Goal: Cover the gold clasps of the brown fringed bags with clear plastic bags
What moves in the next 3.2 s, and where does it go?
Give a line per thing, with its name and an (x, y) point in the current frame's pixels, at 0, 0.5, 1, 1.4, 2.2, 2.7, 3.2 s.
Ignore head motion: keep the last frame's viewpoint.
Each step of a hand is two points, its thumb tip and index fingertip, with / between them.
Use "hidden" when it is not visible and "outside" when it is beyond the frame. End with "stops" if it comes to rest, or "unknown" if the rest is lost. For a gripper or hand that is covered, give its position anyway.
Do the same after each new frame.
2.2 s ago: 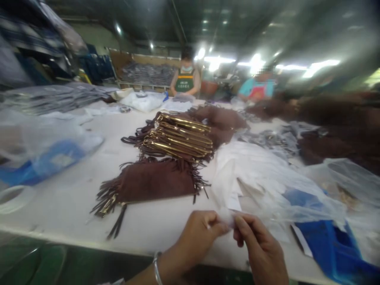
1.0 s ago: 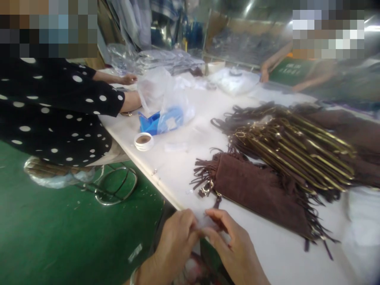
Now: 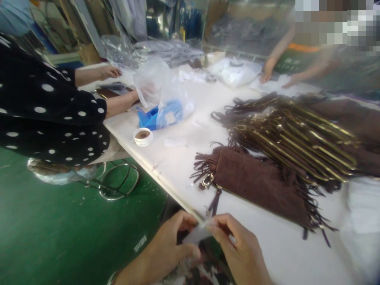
small clear plastic sleeve: (199, 233) (189, 223) (183, 229) (189, 234) (203, 238) (212, 223) (211, 205)
left hand: (203, 250)/(199, 232) (189, 232)/(181, 235) (180, 233)/(178, 237) (185, 237)/(183, 243) (206, 219)/(210, 233) (208, 206)/(212, 217) (216, 203)/(214, 202)
right hand: (212, 225)/(210, 231) (218, 198)/(225, 201) (210, 202)/(215, 216) (206, 202)/(211, 215) (217, 222)/(216, 232) (220, 205)/(223, 222) (217, 195)/(217, 206)

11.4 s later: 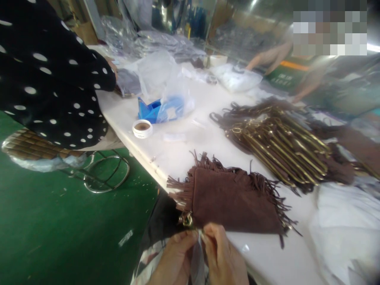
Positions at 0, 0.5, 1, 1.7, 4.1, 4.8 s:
brown fringed suede bag: (235, 201) (236, 203) (237, 206) (237, 206) (249, 186) (251, 181)
small clear plastic sleeve: (198, 258) (197, 259) (200, 261) (200, 259) (211, 222) hidden
right hand: (210, 236)/(206, 234) (205, 250)/(200, 238) (207, 249)/(198, 243) (208, 248)/(198, 247) (230, 202)/(227, 190) (225, 192)/(230, 184)

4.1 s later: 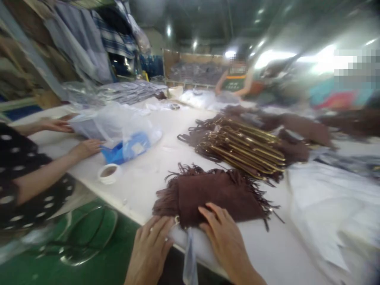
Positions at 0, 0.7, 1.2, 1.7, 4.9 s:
brown fringed suede bag: (217, 198) (215, 192) (214, 188) stops
small clear plastic sleeve: (190, 256) hidden hidden hidden (181, 216)
right hand: (205, 223)/(199, 210) (199, 213)/(201, 202) (262, 237)/(259, 240) (355, 266)/(333, 252) unknown

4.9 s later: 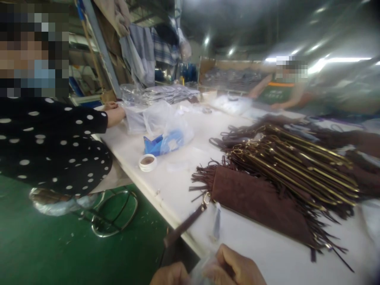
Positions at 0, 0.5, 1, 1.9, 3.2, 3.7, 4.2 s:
brown fringed suede bag: (260, 204) (260, 204) (246, 201) (246, 202) (249, 206) (253, 210) (251, 214)
small clear plastic sleeve: hidden (170, 275) (145, 273) (157, 273) (154, 283) (186, 269) (188, 256)

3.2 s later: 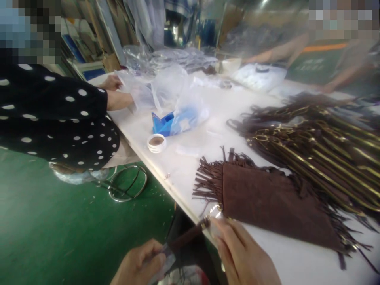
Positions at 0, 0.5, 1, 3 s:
brown fringed suede bag: (274, 204) (274, 207) (269, 211) (259, 210)
small clear plastic sleeve: (164, 262) (197, 257) (201, 247) (204, 260)
left hand: (169, 251)/(165, 264) (199, 239)/(199, 263) (207, 228)/(208, 244) (207, 246)/(202, 254)

